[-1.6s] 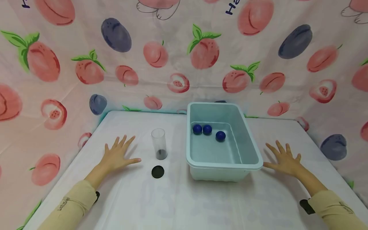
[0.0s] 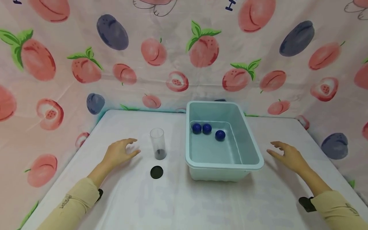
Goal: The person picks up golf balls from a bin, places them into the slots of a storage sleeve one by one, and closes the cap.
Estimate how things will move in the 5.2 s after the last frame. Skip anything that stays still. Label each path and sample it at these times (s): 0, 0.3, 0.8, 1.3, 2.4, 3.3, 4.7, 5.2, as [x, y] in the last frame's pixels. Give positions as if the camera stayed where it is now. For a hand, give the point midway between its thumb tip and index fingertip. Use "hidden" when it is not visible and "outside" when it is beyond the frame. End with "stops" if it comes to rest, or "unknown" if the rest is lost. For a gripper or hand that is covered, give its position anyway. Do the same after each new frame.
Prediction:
left hand: [139, 145] [141, 144] [145, 142] [153, 137] [164, 136] stops
right hand: [269, 147] [271, 145] [271, 140] [270, 136] [269, 121] [249, 99] [220, 101] [216, 107]

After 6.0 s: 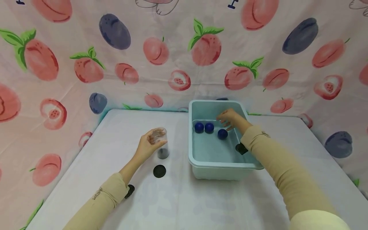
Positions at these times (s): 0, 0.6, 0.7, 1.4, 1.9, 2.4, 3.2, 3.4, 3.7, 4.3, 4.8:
clear plastic tube: [162, 143] [162, 143] [162, 143] [161, 144] [162, 143] [161, 143] [162, 144] [162, 144] [163, 144] [168, 140] [173, 135]
blue golf ball: [223, 134] [223, 134] [222, 134] [218, 137] [216, 129] [214, 124] [209, 119] [206, 119] [206, 118] [204, 114] [197, 113]
left hand: [166, 136] [166, 136] [167, 136] [166, 137] [166, 137] [166, 137] [166, 139] [168, 138] [169, 136] [174, 133] [181, 128]
right hand: [218, 118] [219, 123] [219, 124] [217, 132] [216, 124] [214, 118] [211, 114] [208, 114] [207, 112] [204, 110] [197, 108]

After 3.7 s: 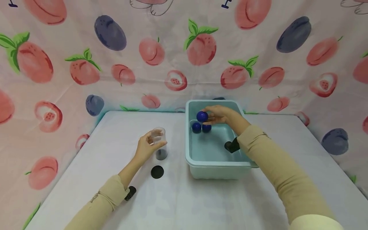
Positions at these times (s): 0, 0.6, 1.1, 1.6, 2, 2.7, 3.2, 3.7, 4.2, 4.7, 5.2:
clear plastic tube: [160, 144] [165, 140] [170, 135] [171, 134] [171, 135] [170, 133] [171, 134] [170, 135] [166, 136] stops
blue golf ball: [202, 117] [200, 114] [193, 113] [184, 117] [184, 117] [172, 129] [163, 145] [162, 146] [160, 147] [160, 147] [163, 148]
left hand: [166, 136] [171, 133] [178, 128] [180, 126] [181, 126] [180, 126] [180, 127] [179, 128] [176, 129] stops
right hand: [203, 112] [201, 109] [194, 107] [185, 110] [184, 111] [182, 112] [186, 112] [196, 109] [205, 108] [208, 115] [210, 120]

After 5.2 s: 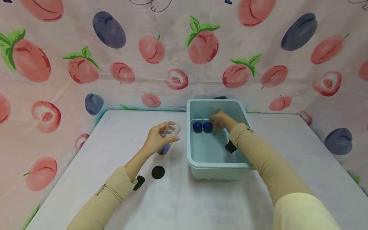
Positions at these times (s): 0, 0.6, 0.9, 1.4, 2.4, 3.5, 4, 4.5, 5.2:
clear plastic tube: [169, 138] [170, 139] [169, 140] [172, 138] [173, 131] [173, 127] [172, 128] stops
blue golf ball: [163, 149] [164, 149] [164, 151] [166, 149] [167, 141] stops
blue golf ball: [208, 127] [206, 131] [206, 132] [206, 124] [197, 110] [177, 119] [171, 130] stops
left hand: [178, 131] [179, 131] [179, 132] [182, 131] [182, 122] stops
right hand: [212, 119] [207, 127] [207, 126] [210, 118] [199, 103] [184, 107] [184, 107] [185, 107] [194, 108]

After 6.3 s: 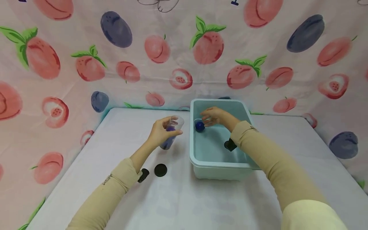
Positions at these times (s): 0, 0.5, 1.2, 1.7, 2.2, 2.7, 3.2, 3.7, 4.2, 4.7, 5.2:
clear plastic tube: [172, 133] [166, 136] [165, 138] [165, 138] [168, 135] [170, 134] [172, 131] [172, 129] [176, 128] stops
blue golf ball: [166, 143] [160, 146] [160, 148] [159, 148] [163, 146] [165, 144] [166, 141] [166, 139] [170, 138] stops
blue golf ball: [171, 132] [165, 135] [165, 136] [164, 136] [167, 134] [169, 133] [171, 130] [171, 128] [175, 127] stops
blue golf ball: [200, 127] [200, 127] [200, 132] [199, 131] [201, 129] [205, 126] [205, 123] [203, 115] [201, 110] [193, 111] [180, 120]
left hand: [181, 125] [175, 128] [175, 130] [175, 130] [178, 128] [180, 126] [182, 123] [182, 121] [186, 120] stops
right hand: [202, 114] [202, 118] [199, 128] [199, 127] [201, 126] [206, 122] [206, 118] [203, 111] [201, 105] [193, 106] [189, 106]

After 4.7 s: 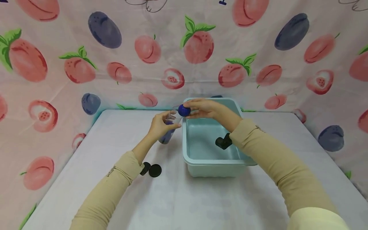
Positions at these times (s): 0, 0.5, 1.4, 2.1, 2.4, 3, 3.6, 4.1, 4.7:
clear plastic tube: [170, 128] [169, 128] [165, 129] [158, 130] [156, 131] [152, 134] stops
blue golf ball: [165, 137] [164, 138] [161, 139] [157, 138] [155, 140] [152, 143] stops
blue golf ball: [169, 127] [168, 129] [164, 130] [158, 130] [156, 132] [152, 135] stops
blue golf ball: [184, 111] [172, 120] [168, 121] [159, 122] [157, 123] [152, 126] stops
left hand: [180, 118] [178, 119] [174, 120] [165, 122] [162, 123] [158, 125] stops
right hand: [185, 105] [181, 105] [183, 104] [175, 118] [165, 136] [155, 167] [154, 167] [154, 168] [156, 171]

